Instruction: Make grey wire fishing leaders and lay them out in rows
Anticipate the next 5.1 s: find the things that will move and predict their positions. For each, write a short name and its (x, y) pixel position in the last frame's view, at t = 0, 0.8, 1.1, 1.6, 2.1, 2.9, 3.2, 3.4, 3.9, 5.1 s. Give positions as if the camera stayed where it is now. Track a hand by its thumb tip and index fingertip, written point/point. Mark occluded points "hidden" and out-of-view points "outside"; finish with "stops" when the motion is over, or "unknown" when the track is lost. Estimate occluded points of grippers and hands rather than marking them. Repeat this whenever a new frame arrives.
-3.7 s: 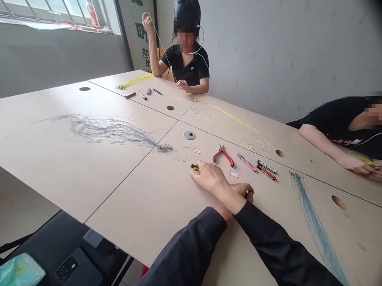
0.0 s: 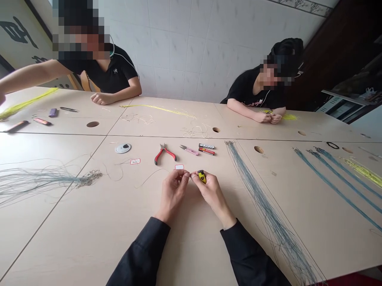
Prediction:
yellow and black lighter: (202, 176) outside (322, 231) (209, 188) (203, 178) stops
left hand: (188, 174)/(190, 176) (188, 175)/(188, 179) (187, 175)/(189, 178) (188, 175)/(189, 178) (190, 176)/(191, 179) (194, 179)/(195, 181) (192, 176)/(192, 178) (193, 176)/(192, 178) (194, 178)/(195, 177) (193, 180)/(192, 182)
right hand: (193, 175)/(191, 179) (363, 258)/(357, 270) unknown

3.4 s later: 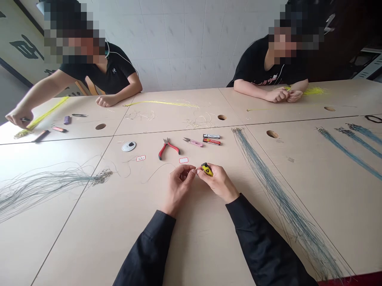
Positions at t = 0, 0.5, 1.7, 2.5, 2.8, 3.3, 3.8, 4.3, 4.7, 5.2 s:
yellow and black lighter: (207, 169) (209, 168) (208, 169) (203, 173) stops
right hand: (197, 170)/(198, 174) (199, 169)/(202, 175) (199, 169)/(203, 176) (202, 164)/(208, 182) (202, 167)/(207, 181) (201, 164)/(207, 181) (203, 162)/(208, 180) (201, 166)/(206, 181) (202, 162)/(208, 179) (202, 163)/(207, 181)

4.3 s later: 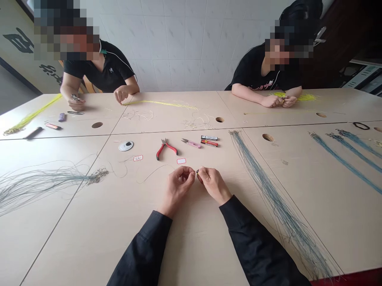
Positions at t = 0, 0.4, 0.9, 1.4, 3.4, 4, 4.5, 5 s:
yellow and black lighter: (199, 176) (200, 174) (200, 175) (203, 172) hidden hidden hidden (356, 205)
grey wire leader: (195, 172) (194, 174) (194, 171) (195, 171) (268, 210) (278, 193) (316, 140) (238, 180)
left hand: (193, 172)/(194, 175) (191, 174)/(191, 177) (194, 171)/(194, 174) (192, 173)/(192, 177) (178, 165)/(180, 164) stops
right hand: (199, 167)/(204, 182) (200, 163)/(206, 180) (200, 163)/(205, 182) (200, 163)/(197, 175) unknown

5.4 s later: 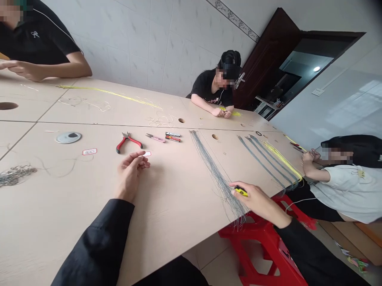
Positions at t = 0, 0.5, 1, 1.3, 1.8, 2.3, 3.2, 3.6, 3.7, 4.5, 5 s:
yellow and black lighter: (241, 191) (225, 193) (198, 203) stops
grey wire leader: hidden hidden hidden hidden hidden (7, 176) outside outside outside outside outside
left hand: (145, 156)/(145, 153) (143, 159)/(144, 156) (78, 180)/(86, 174) outside/(9, 171) outside/(3, 174) (14, 176)/(6, 177) outside outside outside outside unknown
right hand: (233, 191)/(229, 187) (222, 193)/(221, 190) (191, 205)/(190, 201) (190, 206)/(188, 203) (191, 203)/(190, 202) stops

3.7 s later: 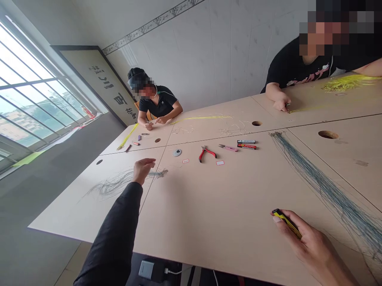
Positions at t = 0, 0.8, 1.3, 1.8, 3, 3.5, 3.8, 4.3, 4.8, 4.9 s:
yellow and black lighter: (287, 223) (287, 224) (287, 223) hidden hidden hidden hidden (287, 232) (287, 203) (264, 210)
grey wire leader: (154, 163) (151, 165) (130, 145) (201, 147) hidden hidden hidden (254, 208) (237, 197) (235, 198)
left hand: (155, 164)/(156, 161) (154, 162)/(152, 162) (127, 128)/(125, 128) (204, 149)/(206, 149) (125, 179)/(122, 177) (129, 168)/(128, 164) (147, 175)/(150, 174) (235, 210)/(236, 195) (197, 204)/(199, 199) (209, 207)/(211, 194)

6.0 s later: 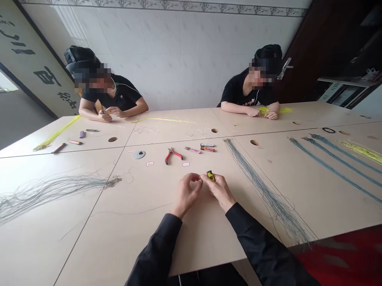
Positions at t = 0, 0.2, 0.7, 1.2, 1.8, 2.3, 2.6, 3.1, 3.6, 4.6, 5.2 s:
left hand: (200, 181)/(201, 180) (200, 175)/(200, 174) (199, 173)/(200, 174) (199, 173)/(199, 177) (201, 175)/(201, 175) stops

